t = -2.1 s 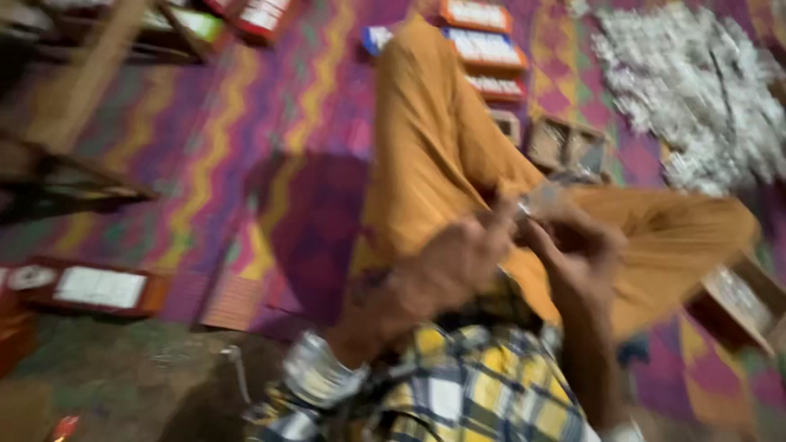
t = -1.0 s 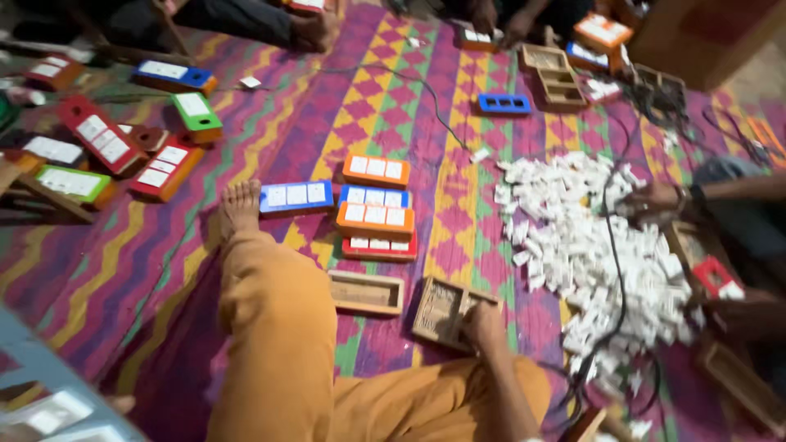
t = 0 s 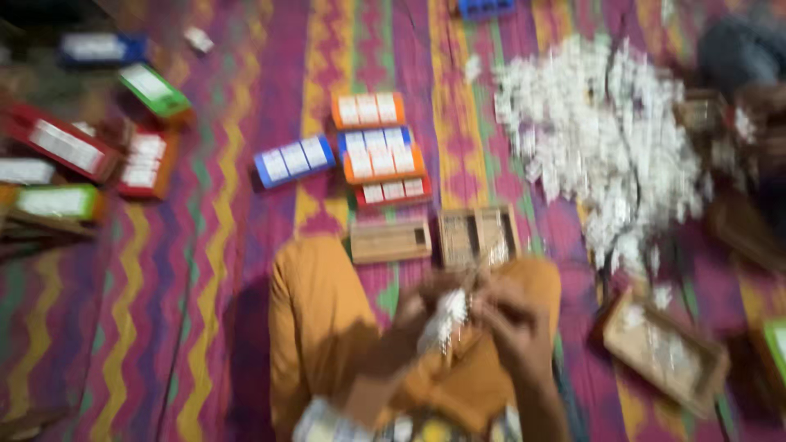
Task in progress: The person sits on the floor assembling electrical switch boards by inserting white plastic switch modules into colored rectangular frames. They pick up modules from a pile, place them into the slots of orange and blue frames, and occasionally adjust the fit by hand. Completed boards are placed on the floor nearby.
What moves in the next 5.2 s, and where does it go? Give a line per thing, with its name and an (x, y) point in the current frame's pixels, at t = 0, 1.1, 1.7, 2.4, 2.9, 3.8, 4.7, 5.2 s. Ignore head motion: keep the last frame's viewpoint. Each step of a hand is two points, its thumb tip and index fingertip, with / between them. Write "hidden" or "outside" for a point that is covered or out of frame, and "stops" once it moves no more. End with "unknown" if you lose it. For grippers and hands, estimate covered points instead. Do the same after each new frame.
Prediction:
light blue switch board faceplate: (457, 307) (429, 297) (424, 293) (423, 301) (440, 302) (467, 307) (419, 268) (430, 266)
white switch module: hidden hidden hidden hidden hidden (470, 301) (418, 273) (429, 272)
left hand: (448, 287)/(471, 282) (420, 287)/(446, 286) (423, 293)/(451, 295) (424, 297)/(450, 297) (430, 292)/(443, 290) (463, 320)/(471, 290) (406, 270)/(410, 259) (419, 278)/(421, 263)
right hand: (473, 303)/(475, 302) (442, 300)/(441, 299) (438, 314)/(441, 301) (438, 327)/(440, 308) (509, 298)/(511, 291) (483, 299)/(466, 276) (456, 274)/(458, 271) (441, 273)/(440, 267)

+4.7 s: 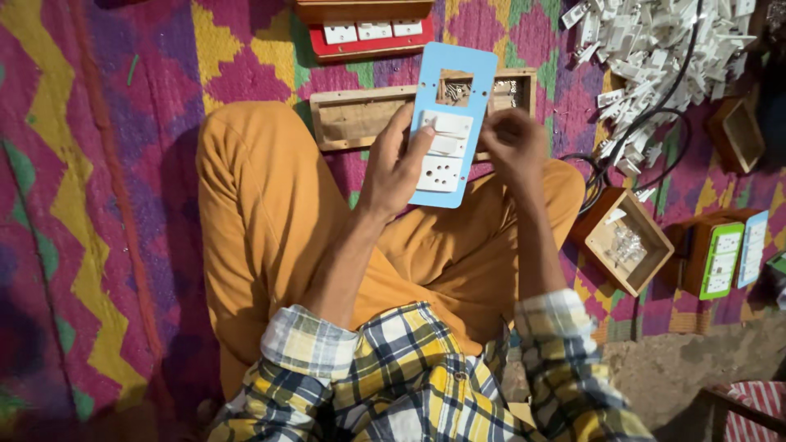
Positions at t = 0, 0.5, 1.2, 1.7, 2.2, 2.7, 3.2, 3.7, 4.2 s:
light blue switch board faceplate: (448, 125) (467, 124) (464, 129) (482, 133) (450, 121) (436, 137) (440, 144) stops
white switch module: (445, 133) (462, 133) (460, 138) (479, 142) (452, 127) (431, 140) (438, 155) stops
left hand: (429, 127)/(435, 106) (445, 139)/(450, 115) (447, 140)/(455, 129) (465, 133)/(474, 124) (436, 110)/(440, 96) (421, 114)/(447, 99) (436, 126)/(474, 122) (448, 133)/(479, 121) (451, 117)/(487, 116)
right hand: (483, 126)/(487, 123) (483, 141)/(483, 131) (463, 142)/(486, 123) (497, 127)/(525, 93) (515, 129)/(517, 119) (516, 127)/(517, 123) (484, 153)/(476, 144) (463, 162)/(471, 154) (467, 155)/(482, 137)

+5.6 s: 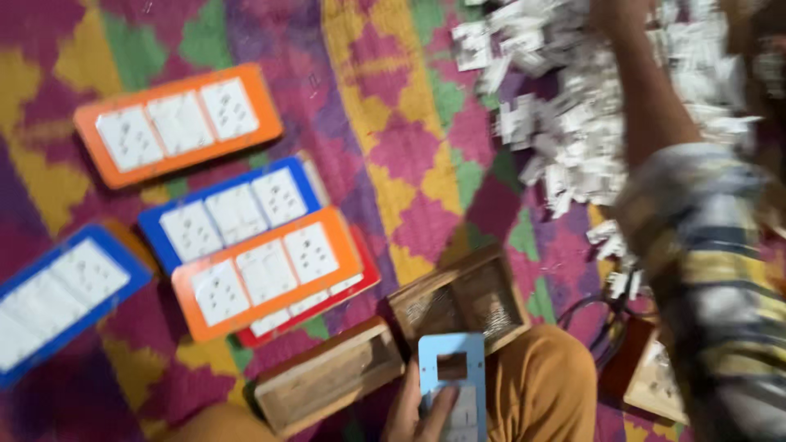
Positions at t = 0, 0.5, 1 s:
light blue switch board faceplate: (452, 399) (454, 368) (426, 395)
white switch module: (457, 408) (458, 373) (431, 393)
white socket module: hidden (454, 331) (419, 358)
left hand: (448, 380)/(432, 339) (456, 370)/(431, 316) (403, 371)/(391, 336)

